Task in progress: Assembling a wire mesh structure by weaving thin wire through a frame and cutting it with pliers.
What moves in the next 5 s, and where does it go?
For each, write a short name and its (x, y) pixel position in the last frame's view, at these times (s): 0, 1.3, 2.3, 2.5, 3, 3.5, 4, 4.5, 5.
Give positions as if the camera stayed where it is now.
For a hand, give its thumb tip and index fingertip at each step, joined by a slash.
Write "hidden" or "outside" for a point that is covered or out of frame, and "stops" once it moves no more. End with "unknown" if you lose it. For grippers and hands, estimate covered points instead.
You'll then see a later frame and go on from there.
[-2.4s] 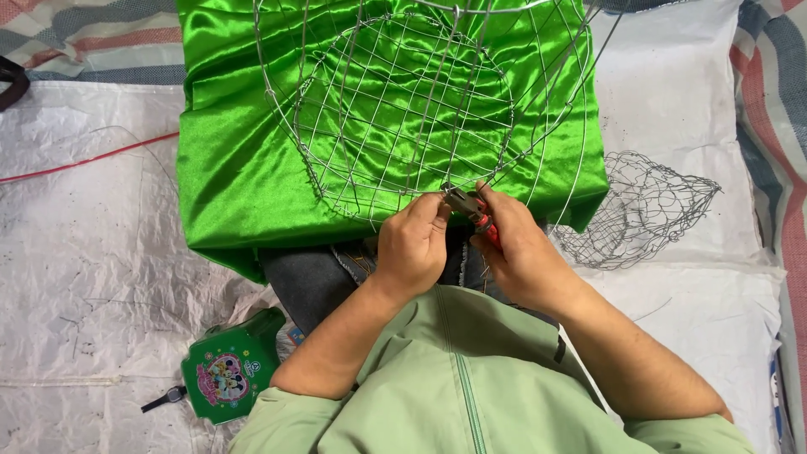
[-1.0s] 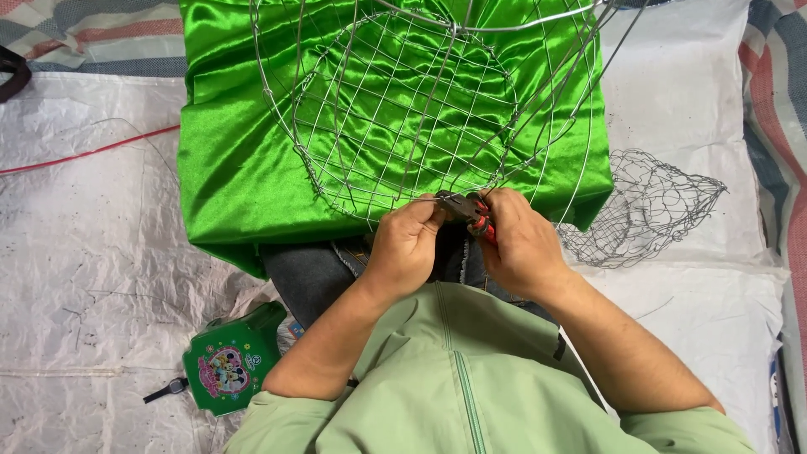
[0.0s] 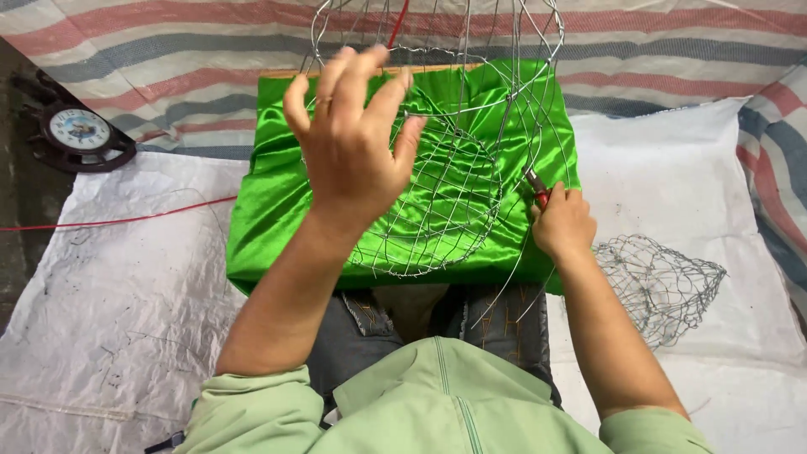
red-handled pliers: (540, 193) (524, 199) stops
large wire basket frame: (435, 132) (416, 106) (395, 118) (395, 118) (407, 117) (406, 118) (414, 122) (429, 123) (431, 131)
left hand: (421, 115)/(408, 83) (441, 146)/(423, 110) (424, 116)/(431, 77) (423, 110)/(433, 71) (412, 93)/(431, 67) (456, 150)/(434, 105) (453, 123)/(434, 76) (449, 146)/(451, 70) (449, 144)/(442, 72)
right hand: (535, 206)/(557, 191) (453, 87)/(416, 65) (428, 53)/(452, 60) (397, 90)/(437, 79) (396, 177)/(403, 150) (469, 41)/(459, 48) (452, 61)/(424, 15) (441, 117)/(455, 52) (413, 119)/(410, 125)

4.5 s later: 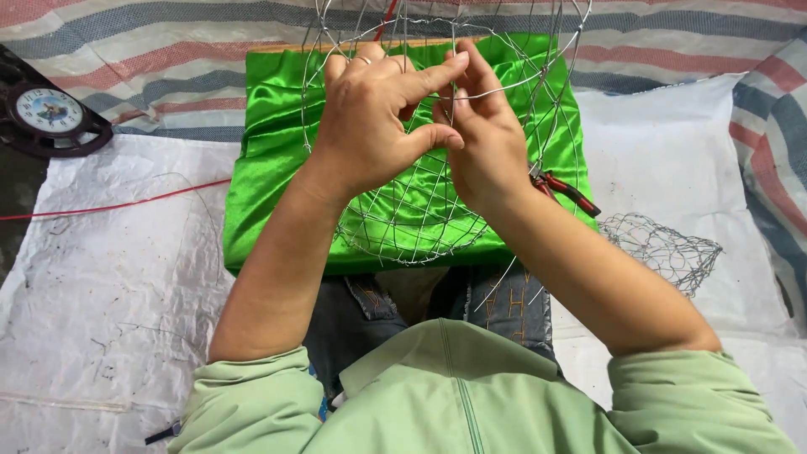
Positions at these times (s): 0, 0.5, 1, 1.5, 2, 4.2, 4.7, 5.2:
large wire basket frame: (439, 120) (441, 128) (444, 136) (441, 143) (439, 141) (446, 130) (443, 124) (430, 121)
left hand: (462, 140)/(464, 62) (463, 136)/(457, 63) (483, 153)/(469, 92) (483, 172)/(469, 99) (484, 172)/(469, 95) (467, 117)/(464, 120) (476, 139)/(444, 144) (468, 131)/(443, 139)
right hand: (451, 114)/(463, 49) (423, 116)/(420, 122) (463, 157)/(448, 133) (459, 136)/(444, 124) (466, 124)/(451, 113) unknown

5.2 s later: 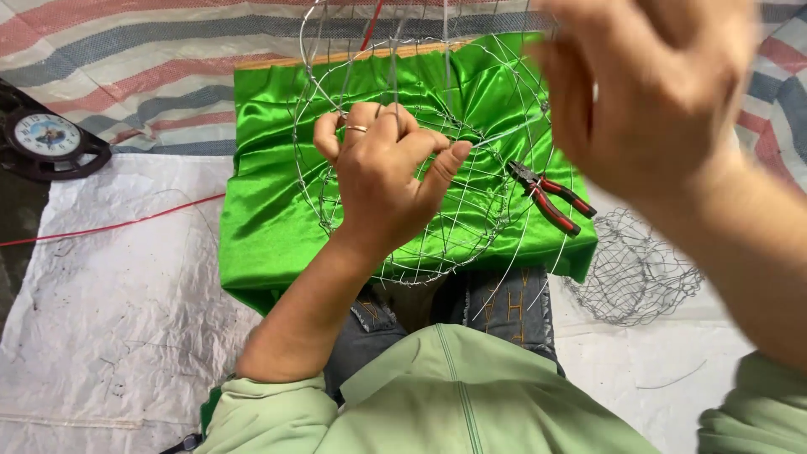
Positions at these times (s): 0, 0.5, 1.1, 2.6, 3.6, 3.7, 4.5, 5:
red-handled pliers: (546, 194) (546, 194) (546, 194) (573, 259) (531, 225) (534, 226) (522, 241) (520, 236)
large wire basket frame: (431, 132) (433, 138) (429, 148) (429, 151) (442, 161) stops
left hand: (469, 141)/(445, 149) (455, 172)/(432, 147) (473, 183)/(414, 116) (460, 200)/(475, 197) (486, 225)/(499, 216) (486, 225)/(502, 220) (486, 216)/(505, 222) (488, 216)/(501, 227)

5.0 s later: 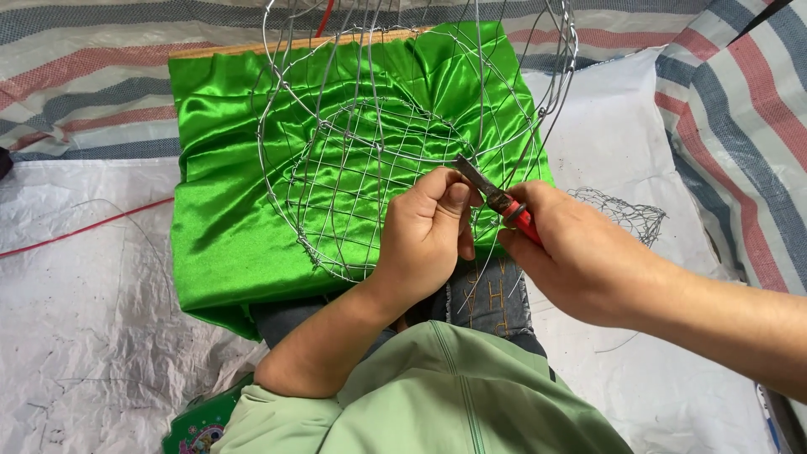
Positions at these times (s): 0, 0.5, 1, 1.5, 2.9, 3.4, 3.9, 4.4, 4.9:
red-handled pliers: (503, 203) (555, 164) (531, 168) (537, 163) (514, 212) (516, 213) (514, 213) (514, 214) (515, 201)
left hand: (465, 187)/(479, 197) (466, 188)/(485, 197) (470, 198)/(488, 208) (479, 202)/(488, 206) (474, 213)/(492, 216) (477, 212)/(499, 225) (477, 213)/(489, 232) (474, 216)/(486, 231) (471, 208)/(486, 226)
right hand: (513, 242)/(514, 223) (586, 172)/(582, 107) (558, 146)/(566, 114) (562, 183)/(587, 189) (522, 259)/(501, 211) (523, 258)/(523, 241) (529, 267)/(504, 245) (525, 254)/(522, 243) (539, 234)/(534, 217)

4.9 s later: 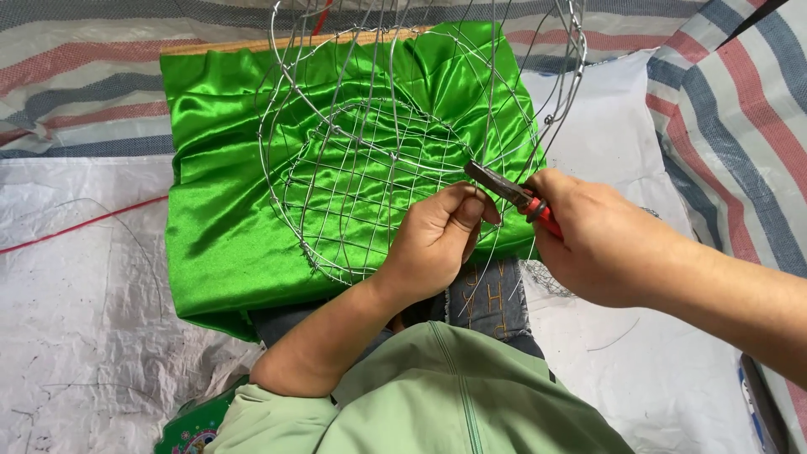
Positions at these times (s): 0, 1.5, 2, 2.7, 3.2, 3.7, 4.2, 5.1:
red-handled pliers: (520, 198) (482, 223) (477, 221) (518, 232) (531, 159) (513, 162) (559, 175) (559, 175)
large wire basket frame: (414, 134) (400, 121) (403, 120) (397, 126) (400, 133) (409, 132) (424, 120) (419, 120)
left hand: (478, 205)/(493, 223) (431, 148)/(473, 109) (454, 158)/(456, 116) (433, 144)/(427, 122) (428, 142)/(441, 114) (391, 145)/(440, 118) (405, 110)/(408, 100) (446, 152)/(409, 117)
right hand: (546, 232)/(540, 214) (459, 234)/(459, 173) (464, 227)/(448, 179) (466, 238)/(466, 206) (519, 179)/(537, 145) (503, 171)/(512, 149) (416, 197)/(423, 145) (464, 186)/(485, 164)

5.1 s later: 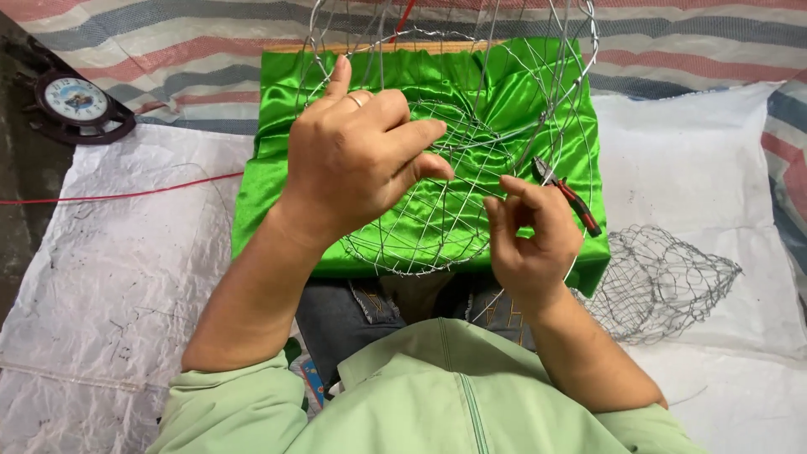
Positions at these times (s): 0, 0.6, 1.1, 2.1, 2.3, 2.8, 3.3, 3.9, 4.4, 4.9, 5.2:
large wire basket frame: (441, 132) (437, 132) (437, 133) (434, 138) (430, 135) (427, 147) (432, 149) (434, 149) (446, 149) (447, 133) (439, 134)
left hand: (459, 164)/(430, 129) (445, 139)/(431, 150) (449, 146)/(426, 151) (453, 131)/(442, 141) (458, 123)/(449, 136) (464, 120)/(453, 133) (459, 125)/(443, 138) (480, 135)/(445, 140) (474, 162)/(440, 100) (515, 106)/(510, 101) (498, 108)/(491, 107)
right hand: (485, 201)/(505, 181) (478, 192)/(506, 152) (461, 199)/(482, 163) (485, 141)/(487, 106) (468, 189)/(495, 160) (425, 248)/(417, 235) (445, 241)/(442, 244) (457, 236)/(459, 232) (459, 249)/(459, 223) (487, 220)/(488, 195) (491, 214)/(499, 180)

